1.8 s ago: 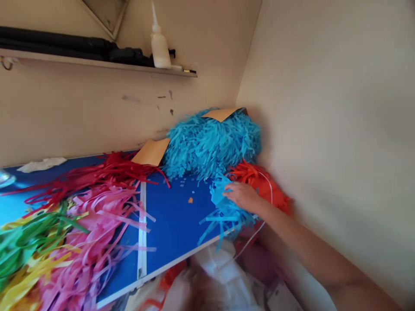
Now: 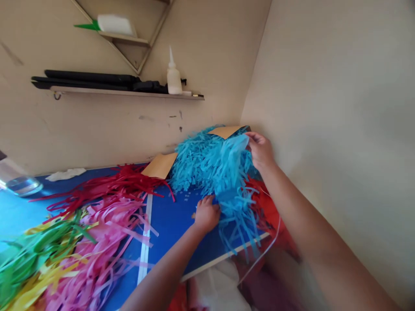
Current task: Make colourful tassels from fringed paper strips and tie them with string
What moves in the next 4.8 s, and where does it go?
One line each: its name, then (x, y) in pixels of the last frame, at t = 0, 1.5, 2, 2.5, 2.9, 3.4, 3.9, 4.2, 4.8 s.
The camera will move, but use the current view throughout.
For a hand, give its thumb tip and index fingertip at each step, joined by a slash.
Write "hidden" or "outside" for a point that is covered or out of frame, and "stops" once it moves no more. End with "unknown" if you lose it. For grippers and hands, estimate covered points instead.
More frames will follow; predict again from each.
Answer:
blue fringed paper sheet: (233, 160) (103, 251) (108, 246) (135, 252) (185, 242) (177, 243) (182, 233) (178, 236) (177, 237)
left hand: (218, 208)/(218, 208) (116, 223)/(105, 238) (109, 246)/(97, 264) (127, 266)/(127, 273) (186, 261)/(192, 257) (157, 273)/(169, 262) (175, 263)/(179, 256) (169, 254)/(170, 262) (170, 251)/(168, 265)
right hand: (243, 136)/(240, 138) (181, 231)/(176, 222) (113, 273)/(101, 262) unknown

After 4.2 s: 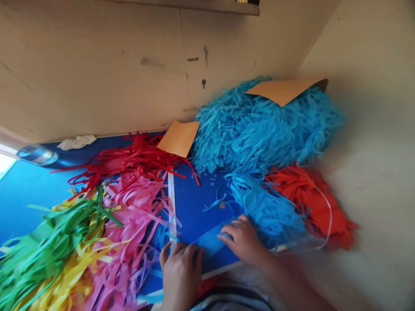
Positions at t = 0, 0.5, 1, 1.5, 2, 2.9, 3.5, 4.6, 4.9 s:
left hand: (199, 247)/(201, 252) (200, 243)/(199, 256) (201, 243)/(203, 237) (211, 262)/(212, 255) (202, 251)/(208, 251) (196, 241)/(197, 237) (202, 243)/(206, 244) (196, 238)/(194, 243) (198, 240)/(207, 239)
right hand: (217, 234)/(222, 236) (221, 231)/(225, 236) (221, 231)/(224, 231) (227, 241)/(230, 245) (225, 241)/(226, 241) (228, 221)/(228, 223) (216, 237)/(217, 238) (226, 225)/(229, 225) (218, 233)/(218, 235)

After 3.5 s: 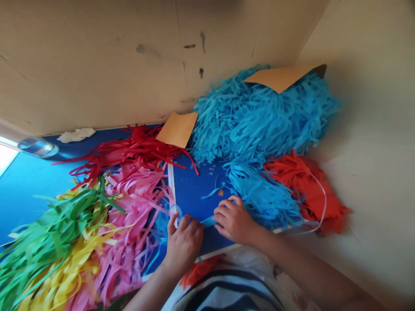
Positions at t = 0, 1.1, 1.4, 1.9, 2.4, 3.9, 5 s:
blue fringed paper sheet: (208, 222) (209, 219) (209, 220) (206, 220) (209, 219) (202, 215) (204, 229)
left hand: (201, 227)/(205, 228) (195, 223)/(193, 227) (197, 224)/(205, 223) (201, 221)/(205, 222) (196, 226)/(197, 228) (198, 217)/(201, 218) (200, 230)/(204, 230)
right hand: (214, 222)/(215, 222) (224, 211)/(227, 211) (216, 218)/(216, 220) (211, 216)/(212, 218) (222, 213)/(225, 214) (205, 215)/(206, 218) (201, 236)/(203, 222)

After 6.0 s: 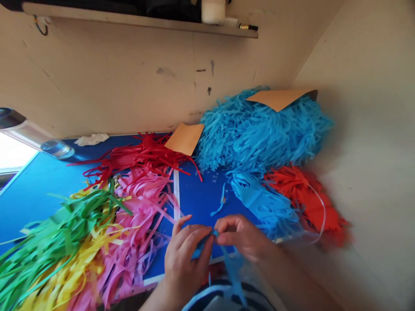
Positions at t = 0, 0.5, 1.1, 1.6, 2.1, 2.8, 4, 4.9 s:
blue fringed paper sheet: (216, 240) (216, 262) (201, 258) (206, 256) (202, 250) (207, 241) (211, 245) (215, 241)
left hand: (209, 236)/(213, 236) (211, 240)/(217, 235) (197, 226)/(197, 230) (209, 222)/(208, 225) (209, 228)/(212, 230) (213, 234)/(216, 238) (216, 240)/(216, 237) (219, 235)/(220, 236)
right hand: (216, 242)/(219, 238) (215, 234)/(216, 228) (229, 189)/(226, 190) (226, 195)/(220, 196) (217, 228)/(217, 218) (222, 233)/(219, 232) (221, 235)/(219, 232) (220, 235)/(218, 238)

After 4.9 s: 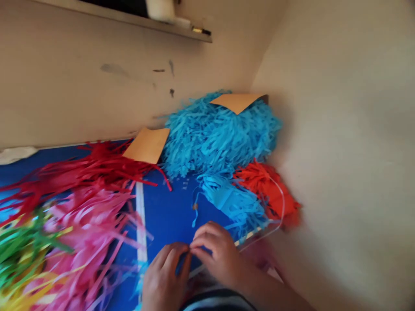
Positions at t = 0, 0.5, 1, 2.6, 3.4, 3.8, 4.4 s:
blue fringed paper sheet: (183, 261) (180, 267) (178, 274) (172, 293) (168, 283) outside hidden
white string: (283, 210) (283, 222) (283, 222) (193, 284) (264, 203) (252, 184) (252, 184)
right hand: (188, 253)/(187, 257) (277, 179)/(275, 180) (281, 182)/(277, 184) (192, 266)/(187, 272) (344, 121)/(322, 135) (263, 165)/(260, 158) (162, 169)/(164, 172)

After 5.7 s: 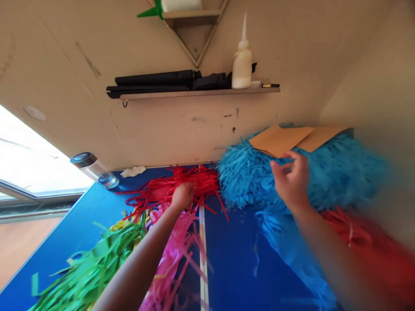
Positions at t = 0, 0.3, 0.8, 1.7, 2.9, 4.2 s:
red fringed paper sheet: (175, 186) (172, 186) (162, 179) (190, 185) (173, 166) (246, 276)
left hand: (190, 188)/(193, 184) (160, 196)/(165, 190) (140, 171)/(144, 171) (183, 176)/(183, 179) (148, 155)/(146, 154) (215, 279)/(220, 270)
right hand: (277, 163)/(286, 154) (253, 198)/(251, 189) (233, 222)/(229, 217) (184, 207)/(182, 204) unknown

